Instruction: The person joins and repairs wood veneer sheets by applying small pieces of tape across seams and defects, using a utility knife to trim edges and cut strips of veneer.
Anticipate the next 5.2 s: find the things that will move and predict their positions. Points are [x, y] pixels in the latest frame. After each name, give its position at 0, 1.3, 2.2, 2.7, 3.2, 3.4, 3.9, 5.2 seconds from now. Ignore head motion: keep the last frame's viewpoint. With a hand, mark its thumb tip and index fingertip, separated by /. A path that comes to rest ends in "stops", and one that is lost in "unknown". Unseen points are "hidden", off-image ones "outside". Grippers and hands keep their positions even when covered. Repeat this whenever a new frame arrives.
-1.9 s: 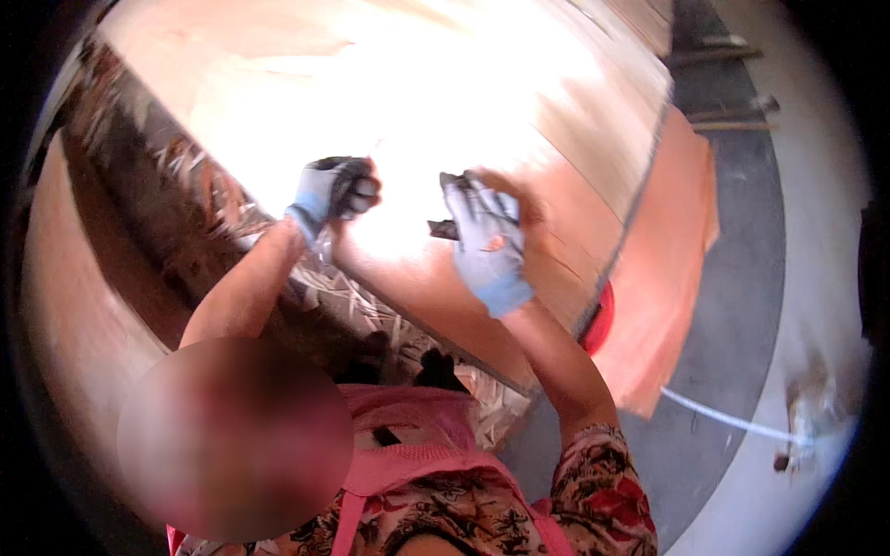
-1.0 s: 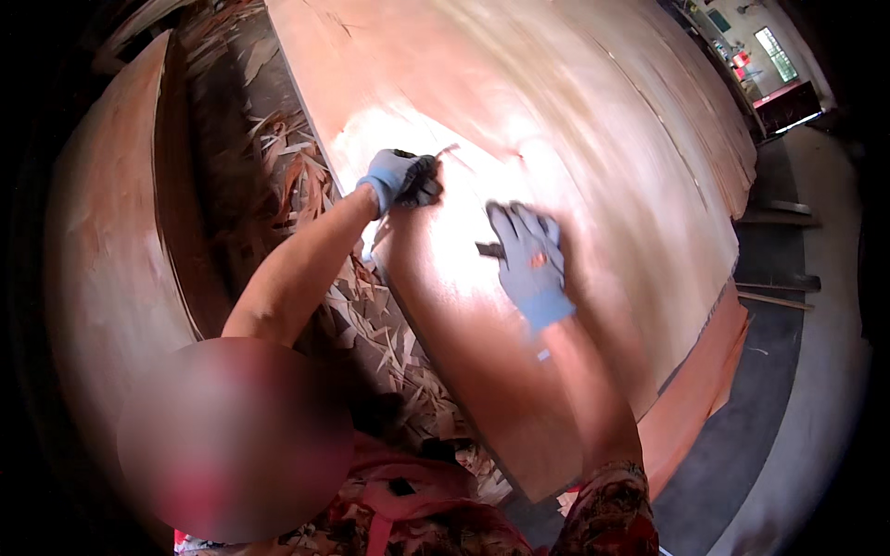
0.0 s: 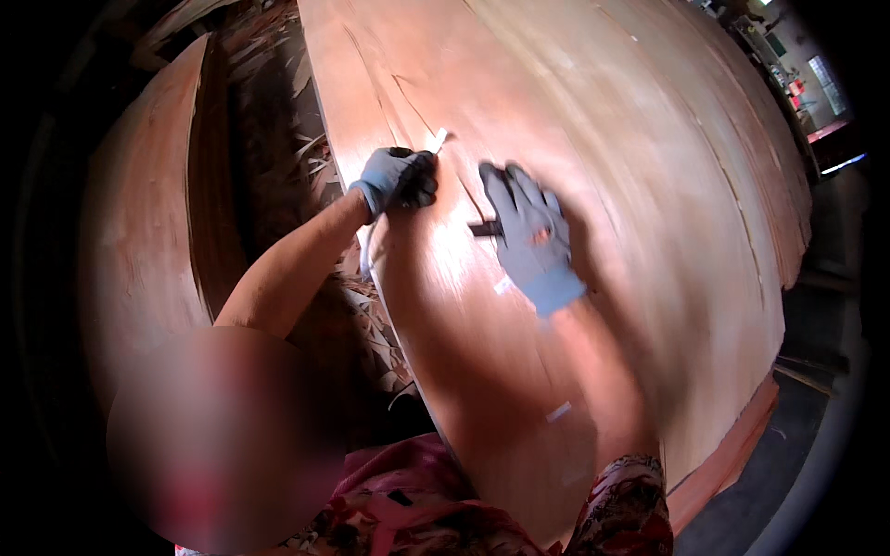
black utility knife: [487, 229] [457, 174] [411, 137] [406, 116] [410, 119] [394, 139] [393, 108] [388, 43]
white tape strip: [435, 145] [362, 123] [412, 88] [413, 87] [374, 70] [360, 64] [329, 53] [344, 69]
left hand: [431, 150]/[432, 168] [354, 125]/[370, 127] [409, 84]/[411, 94] [411, 82]/[405, 94] [379, 109]/[372, 121] [376, 108]/[373, 119] [322, 60]/[333, 53] [357, 46]/[356, 57]
right hand: [506, 215]/[492, 169] [462, 165]/[452, 137] [428, 124]/[422, 100] [421, 107]/[424, 68] [423, 111]/[416, 81] [406, 126]/[393, 109] [401, 101]/[391, 82] [384, 47]/[383, 29]

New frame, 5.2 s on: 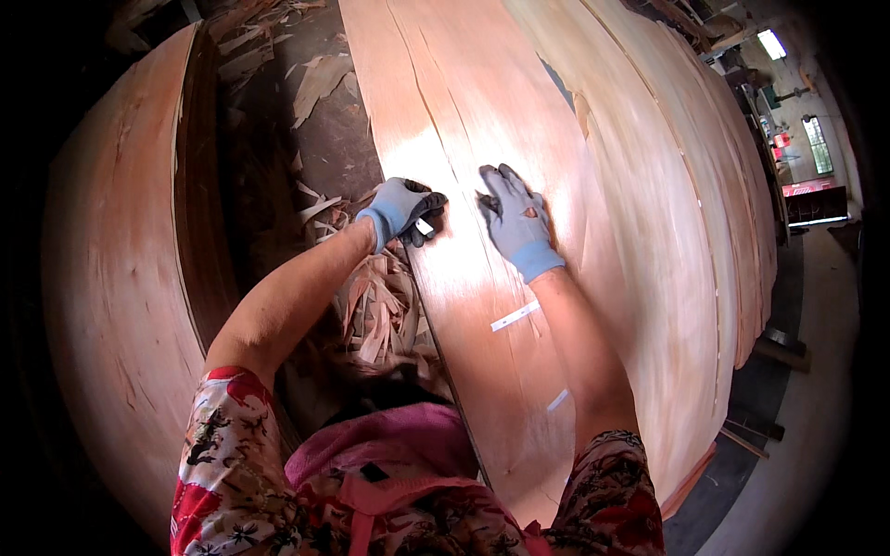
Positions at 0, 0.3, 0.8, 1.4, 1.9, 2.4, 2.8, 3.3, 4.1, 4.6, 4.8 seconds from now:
black utility knife: [488, 204] [471, 227] [465, 247] [478, 228] [427, 124] [418, 113] [415, 116] [408, 126] [389, 27] [382, 41] [381, 35]
white tape strip: [424, 227] [427, 233] [453, 205] [406, 47] [428, 55] [435, 78] [417, 87] [395, 63] [390, 12] stops
left hand: [446, 195]/[441, 208] [442, 201]/[442, 208] [433, 221]/[435, 222] [390, 55]/[397, 68] [408, 63]/[420, 72] [422, 88]/[424, 95] [396, 99]/[396, 110] [379, 72]/[380, 75] [388, 13]/[391, 18] [378, 22]/[377, 27] outside
right hand: [482, 207]/[483, 174] [466, 217]/[481, 179] [467, 240]/[464, 205] [465, 222]/[479, 180] [437, 115]/[454, 94] [429, 107]/[441, 78] [425, 112]/[439, 79] [418, 125]/[425, 94] [404, 21]/outside [395, 33]/[393, 21] [394, 27]/[390, 16]

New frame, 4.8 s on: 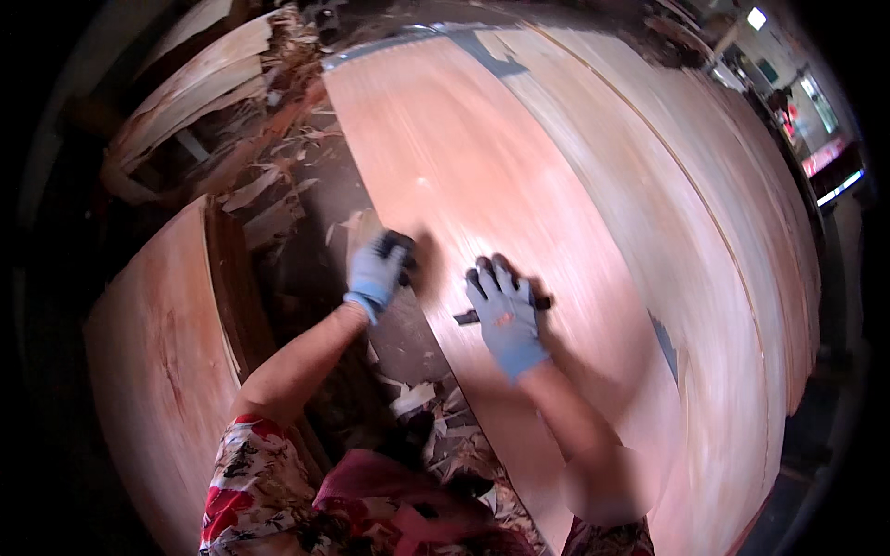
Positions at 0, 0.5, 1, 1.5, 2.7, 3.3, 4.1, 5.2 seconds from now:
black utility knife: [470, 317] [521, 292] [615, 247] [622, 250] [637, 490] [642, 527] outside [690, 453]
white tape strip: [499, 321] [520, 345] stops
long pinkish veneer sheet: [553, 361] [553, 361] [551, 368] [541, 353] [582, 421] [622, 510] [598, 487] [615, 478]
left hand: [403, 245]/[410, 241] [455, 276]/[449, 237] [471, 284]/[462, 240] [484, 272]/[475, 232] [622, 415]/[651, 380] [634, 432]/[661, 415] [634, 395]/[650, 373] [668, 456]/[673, 424]
right hand: [483, 301]/[470, 277] [533, 287]/[527, 252] [608, 252]/[617, 245] [616, 256]/[622, 247] [621, 484]/[628, 481] [632, 533]/[645, 522] outside [688, 465]/[698, 448]

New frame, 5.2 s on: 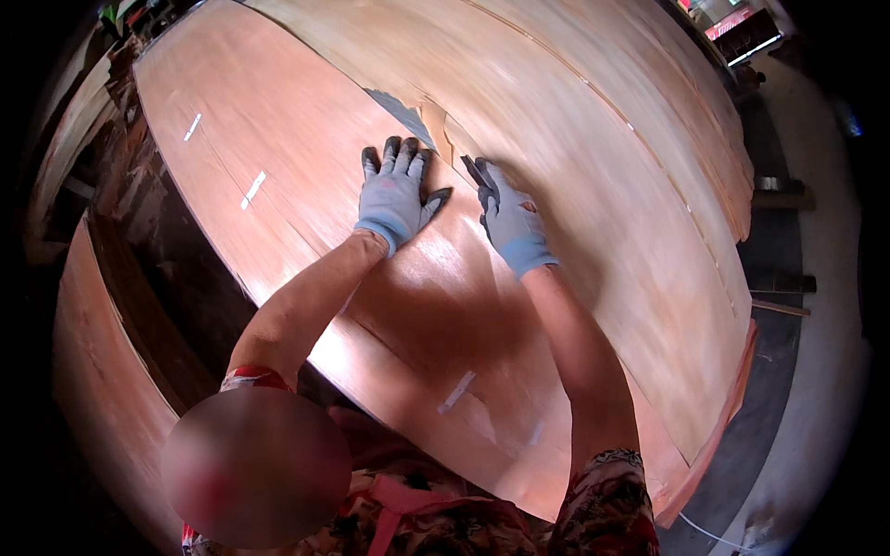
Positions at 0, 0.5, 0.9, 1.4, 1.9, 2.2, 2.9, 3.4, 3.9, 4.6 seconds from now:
black utility knife: [474, 172] [474, 129] [466, 128] [460, 112] [446, 104] [422, 132] [443, 91] [406, 86] [414, 93] [421, 85]
small torn veneer piece: [435, 125] [435, 125] [435, 125] [436, 117] [424, 110] [405, 96] [394, 84] [393, 80] [390, 88] [387, 100]
left hand: [444, 189]/[421, 146] [448, 189]/[420, 145] [450, 189]/[421, 145] [458, 192]/[430, 154] [454, 192]/[432, 156] [453, 196]/[430, 163] [453, 196]/[438, 161] [456, 202]/[444, 159] [455, 197]/[442, 162] [458, 200]/[445, 156]
right hand: [485, 191]/[486, 165] [475, 149]/[481, 151] [473, 146]/[472, 150] [456, 123]/[457, 136] [439, 118]/[437, 129] [419, 141]/[424, 130] [431, 104]/[427, 110] [390, 97]/[405, 84] [414, 99]/[421, 89] [409, 100]/[406, 99]

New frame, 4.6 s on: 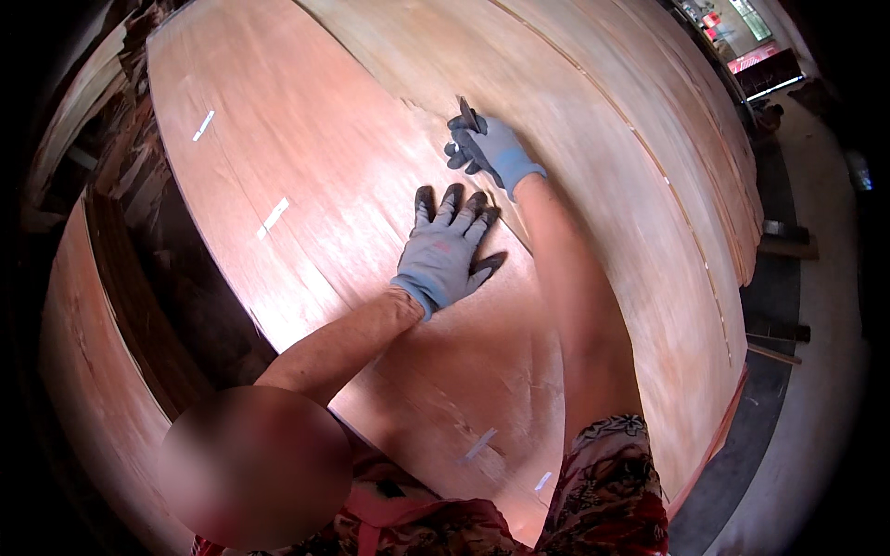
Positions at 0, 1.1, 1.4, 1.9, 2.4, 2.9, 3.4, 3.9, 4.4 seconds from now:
black utility knife: [469, 115] [517, 229] [540, 177] [497, 167] [488, 168] [512, 152] [484, 162] [483, 157] [472, 158]
small torn veneer piece: [428, 125] [477, 130] [476, 125] [445, 135] [449, 141] [448, 132] [429, 129] stops
left hand: [499, 255]/[491, 205] [469, 239]/[491, 203] [469, 239]/[472, 217] [475, 238]/[481, 205] [488, 245]/[481, 210] [490, 247]/[480, 207] [491, 244]/[474, 196] [491, 245]/[473, 194] [485, 243]/[467, 203]
right hand: [454, 131]/[449, 127] [501, 242]/[509, 248] [515, 189]/[511, 196] [483, 182]/[486, 183] [477, 179]/[485, 180] [497, 161]/[493, 164] [475, 166]/[480, 157] [471, 166]/[477, 151] [460, 169]/[471, 157]

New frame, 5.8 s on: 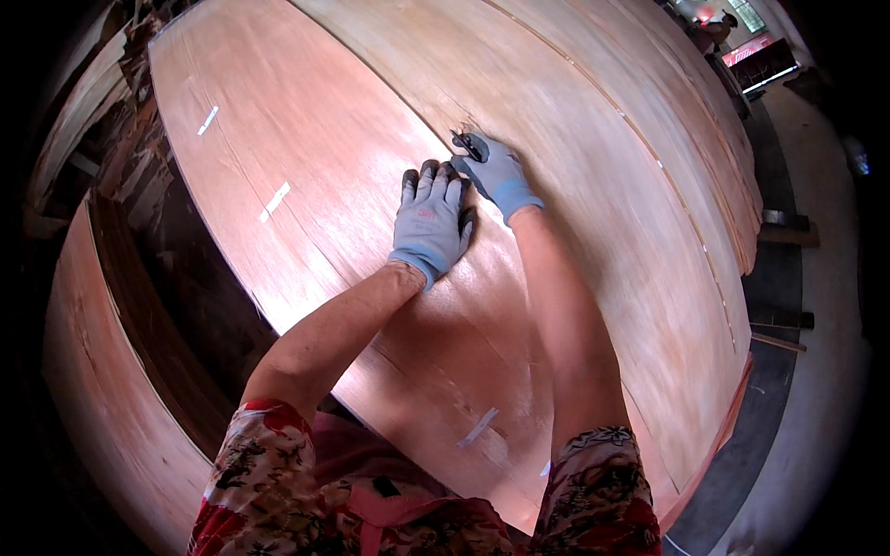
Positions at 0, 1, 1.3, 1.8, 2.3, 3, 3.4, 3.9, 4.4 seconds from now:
black utility knife: [466, 145] [499, 207] [511, 205] [478, 176] [512, 222] [564, 304] [593, 330] [617, 380] [627, 410]
left hand: [471, 212]/[457, 177] [469, 205]/[458, 158] [474, 204]/[459, 143] [472, 204]/[457, 145] [485, 212]/[477, 166] [537, 276]/[534, 230] [575, 327]/[581, 290] [590, 364]/[599, 334] [614, 413]/[628, 389]
right hand: [453, 158]/[460, 139] [486, 222]/[497, 199] [498, 220]/[506, 199] [496, 195]/[486, 173] [532, 242]/[515, 218] [577, 322]/[564, 301] [604, 343]/[595, 325] [622, 391]/[614, 376] [634, 418]/[628, 404]

